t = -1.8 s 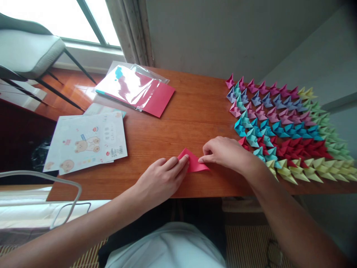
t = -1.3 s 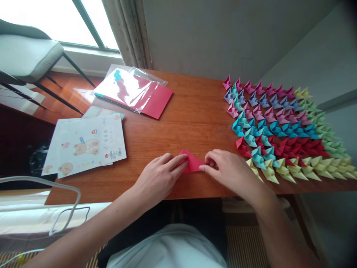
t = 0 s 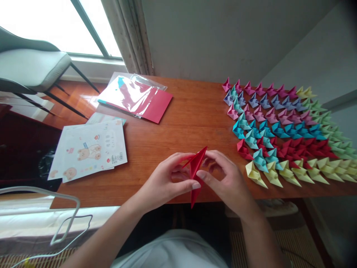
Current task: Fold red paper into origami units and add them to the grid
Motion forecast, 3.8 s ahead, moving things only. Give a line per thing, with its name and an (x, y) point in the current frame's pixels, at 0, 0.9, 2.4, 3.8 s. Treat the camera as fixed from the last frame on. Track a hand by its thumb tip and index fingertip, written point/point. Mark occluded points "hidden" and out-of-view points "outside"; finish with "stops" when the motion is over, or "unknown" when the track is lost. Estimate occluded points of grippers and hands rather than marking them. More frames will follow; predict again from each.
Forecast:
red origami paper: (195, 169) (197, 171) (196, 182) (189, 173)
left hand: (200, 185)/(199, 157) (191, 174)/(194, 157) (198, 178)/(191, 188) (184, 164)/(184, 164)
right hand: (197, 171)/(198, 157) (204, 171)/(194, 161) (198, 166)/(198, 171) (197, 164)/(195, 169)

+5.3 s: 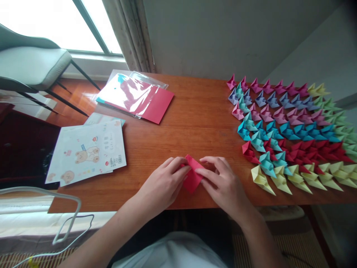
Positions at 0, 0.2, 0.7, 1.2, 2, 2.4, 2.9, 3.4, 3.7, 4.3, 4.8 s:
red origami paper: (191, 174) (191, 173) (192, 173) (192, 173) (189, 174) (192, 172) (190, 171) (190, 171) (190, 171) (190, 171) (189, 164)
left hand: (185, 176)/(194, 172) (183, 178)/(194, 173) (190, 174)/(191, 175) (189, 175)/(191, 176) (173, 172)/(175, 173) (191, 173)/(191, 170) (190, 170)/(191, 168) (183, 165)/(188, 156) (184, 165)/(188, 158) (185, 165)/(190, 160) (196, 187)/(198, 166)
right hand: (203, 176)/(194, 172) (201, 177)/(193, 175) (200, 177)/(196, 173) (205, 172)/(202, 174) (205, 169)/(203, 172) (205, 170)/(202, 172) (199, 169)/(195, 171) (195, 161)/(196, 164) (195, 159)/(196, 163) (194, 158)/(196, 162) (195, 157)/(196, 160)

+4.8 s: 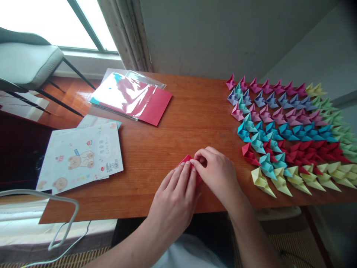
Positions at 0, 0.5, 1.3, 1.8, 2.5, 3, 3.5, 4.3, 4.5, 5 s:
red origami paper: (189, 167) (191, 168) (189, 167) (189, 167) (191, 174) (189, 174) (189, 175) (194, 174) (189, 170) (189, 174)
left hand: (196, 191)/(198, 170) (202, 198)/(196, 170) (217, 210)/(204, 171) (216, 211)/(202, 173) (195, 202)/(188, 173) (176, 194)/(175, 176) (180, 174)/(181, 165) (189, 177)/(189, 175) (186, 174)/(186, 171) (178, 176)/(185, 173)
right hand: (195, 160)/(196, 162) (189, 154)/(188, 157) (191, 154)/(190, 156) (215, 180)/(202, 171) (212, 186)/(201, 172) (211, 181)/(201, 172) (199, 173)/(200, 169) (212, 177)/(217, 155) (200, 179)/(198, 176) (203, 175)/(195, 174)

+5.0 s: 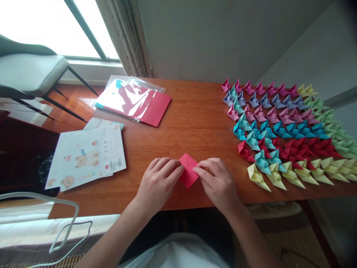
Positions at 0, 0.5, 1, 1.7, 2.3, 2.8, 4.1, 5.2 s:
red origami paper: (188, 170) (188, 167) (187, 164) (187, 163) (187, 160) (188, 160) (187, 163) (187, 164)
left hand: (178, 172)/(184, 170) (182, 175)/(185, 172) (180, 165)/(184, 157) (181, 166)/(185, 159) (200, 193)/(195, 166) (198, 192)/(194, 166) (214, 211)/(203, 169) (177, 202)/(173, 169)
right hand: (201, 172)/(193, 171) (199, 176)/(195, 174) (195, 163)/(194, 164) (195, 162)/(195, 165) (195, 162)/(195, 165) (191, 153)/(187, 153) (188, 153)/(187, 155) (200, 164)/(195, 159)

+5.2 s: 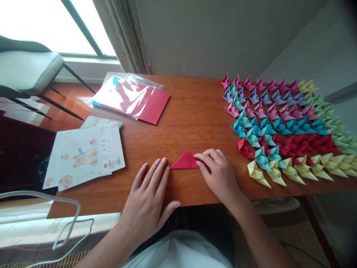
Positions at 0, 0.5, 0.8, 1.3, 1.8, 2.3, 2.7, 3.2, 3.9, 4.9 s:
red origami paper: (186, 162) (185, 158) (190, 166) (193, 165) (188, 160) (187, 160) (185, 162) (187, 162) (185, 164) (184, 163)
left hand: (177, 200)/(172, 167) (178, 172)/(180, 152) (186, 173)/(185, 151) (195, 177)/(194, 158) (192, 170)/(192, 154) (192, 170)/(194, 157) (189, 172)/(190, 153) (191, 172)/(197, 157) (191, 172)/(191, 154) (187, 170)/(191, 154)
right hand: (199, 161)/(194, 157) (198, 165)/(196, 167) (204, 164)/(201, 165) (201, 170)/(200, 154) (197, 175)/(191, 163) (198, 174)/(190, 162) (194, 175)/(187, 162) (199, 173)/(189, 162) (195, 175)/(190, 162) (195, 176)/(189, 160)

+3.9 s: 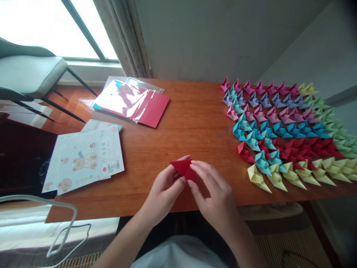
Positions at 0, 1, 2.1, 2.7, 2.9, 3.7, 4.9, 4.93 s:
red origami paper: (185, 168) (183, 168) (196, 175) (198, 176) (198, 177) (193, 179) stops
left hand: (190, 176)/(191, 158) (187, 174)/(190, 158) (187, 180)/(191, 164) (191, 179)/(195, 172) (198, 177)/(196, 173) (197, 181)/(192, 174) (200, 180)/(195, 180) (200, 181)/(196, 179)
right hand: (195, 180)/(190, 166) (195, 181)/(189, 165) (204, 175)/(198, 168) (205, 177)/(197, 168) (203, 178)/(196, 169) (208, 180)/(200, 170) (200, 173)/(199, 176) (200, 173)/(200, 177)

